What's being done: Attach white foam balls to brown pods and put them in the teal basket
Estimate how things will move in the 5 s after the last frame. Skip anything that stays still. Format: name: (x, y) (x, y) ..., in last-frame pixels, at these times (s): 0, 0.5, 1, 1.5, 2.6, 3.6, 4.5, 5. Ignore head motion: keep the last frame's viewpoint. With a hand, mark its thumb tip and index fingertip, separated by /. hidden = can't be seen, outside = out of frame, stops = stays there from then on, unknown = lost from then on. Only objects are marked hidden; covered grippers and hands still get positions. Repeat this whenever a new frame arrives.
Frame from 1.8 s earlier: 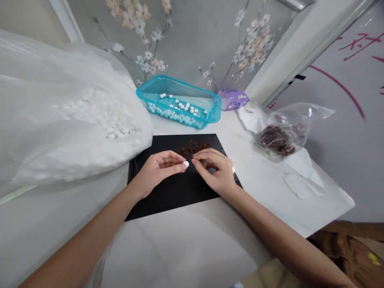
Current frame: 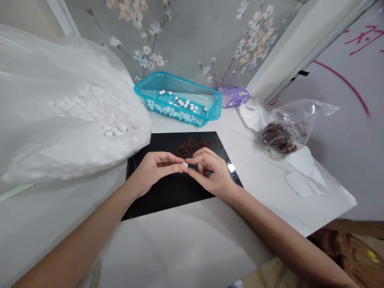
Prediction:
right hand: (189, 169)/(192, 170) (187, 171)/(193, 174) (188, 171)/(189, 170) (189, 171)/(188, 171) (193, 161)/(192, 160) (187, 167)/(190, 167) (191, 157)/(188, 172) (189, 162)/(182, 176)

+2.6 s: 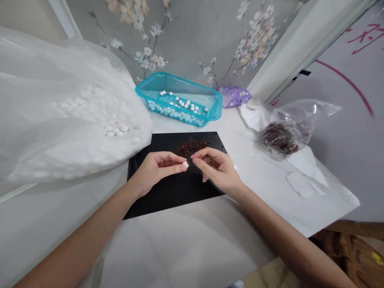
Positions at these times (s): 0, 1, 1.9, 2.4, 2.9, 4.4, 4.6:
right hand: (193, 161)/(192, 160) (188, 167)/(191, 167) (192, 157)/(189, 172) (189, 162)/(183, 176) (189, 161)/(186, 176) (188, 164)/(185, 174) (187, 165)/(184, 175)

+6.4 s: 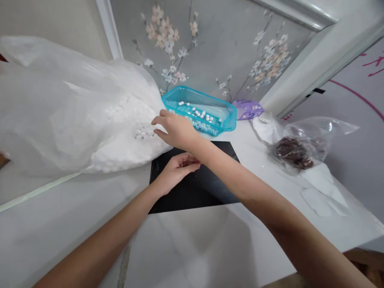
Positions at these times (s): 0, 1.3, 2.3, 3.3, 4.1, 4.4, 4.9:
white foam ball: hidden (187, 149) (191, 150) (192, 154) (202, 170) stops
left hand: (202, 165)/(204, 160) (187, 146)/(193, 158) (191, 150)/(195, 156) (191, 152)/(192, 164) (203, 168)/(194, 176) stops
right hand: (157, 129)/(153, 126) (216, 159)/(213, 156) (222, 162)/(217, 161) (217, 163)/(214, 164) (210, 171)/(211, 176) stops

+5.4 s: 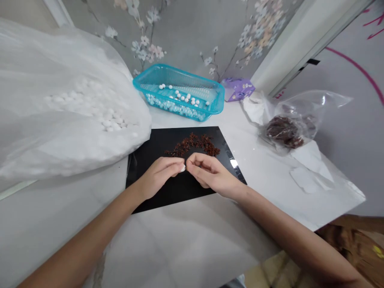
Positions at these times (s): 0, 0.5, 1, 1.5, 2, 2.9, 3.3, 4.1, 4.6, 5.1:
left hand: (184, 164)/(171, 174) (188, 165)/(173, 176) (188, 165)/(173, 176) (185, 160)/(173, 174) (183, 159)/(173, 172) (184, 161)/(177, 175) (187, 164)/(177, 175) (183, 155)/(178, 176) (184, 158)/(175, 174) (182, 156)/(171, 172)

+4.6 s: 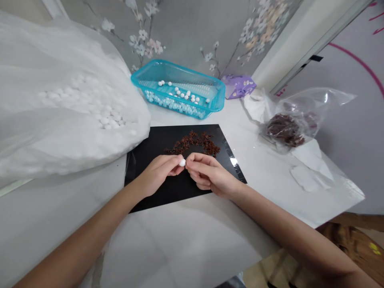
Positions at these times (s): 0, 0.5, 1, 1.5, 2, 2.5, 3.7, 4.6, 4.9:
white foam ball: hidden hidden hidden hidden hidden (164, 131) (167, 137) (175, 143) (174, 141)
small brown pod: hidden hidden hidden hidden hidden hidden (179, 142) (185, 140) (188, 140)
left hand: (184, 156)/(175, 173) (182, 155)/(171, 170) (181, 152)/(174, 171) (173, 147)/(175, 169) (171, 149)/(174, 168) (158, 133)/(167, 138) (169, 139)/(171, 136) (176, 145)/(177, 142) (175, 143)/(176, 138)
right hand: (187, 162)/(191, 169) (183, 164)/(188, 169) (185, 167)/(187, 167) (194, 90)/(191, 89) (111, 115)/(113, 109) (167, 132)/(166, 132) (180, 141)/(179, 143) (188, 142)/(190, 140) (192, 139)/(195, 136)

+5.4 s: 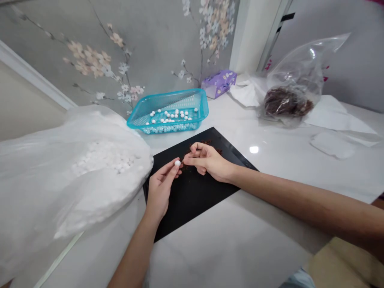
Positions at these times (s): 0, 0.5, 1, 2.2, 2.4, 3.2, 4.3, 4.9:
left hand: (179, 166)/(179, 159) (180, 167)/(179, 159) (180, 168)/(179, 160) (181, 170)/(181, 161) (182, 170)/(181, 161) (179, 167)/(182, 163) (179, 166)/(184, 168) (179, 167)/(185, 171)
right hand: (185, 161)/(195, 154) (185, 161)/(196, 156) (184, 164)/(196, 156) (184, 165)/(198, 156) (185, 167)/(199, 157) (185, 159)/(184, 159) (184, 166)/(179, 162) (183, 169)/(183, 166)

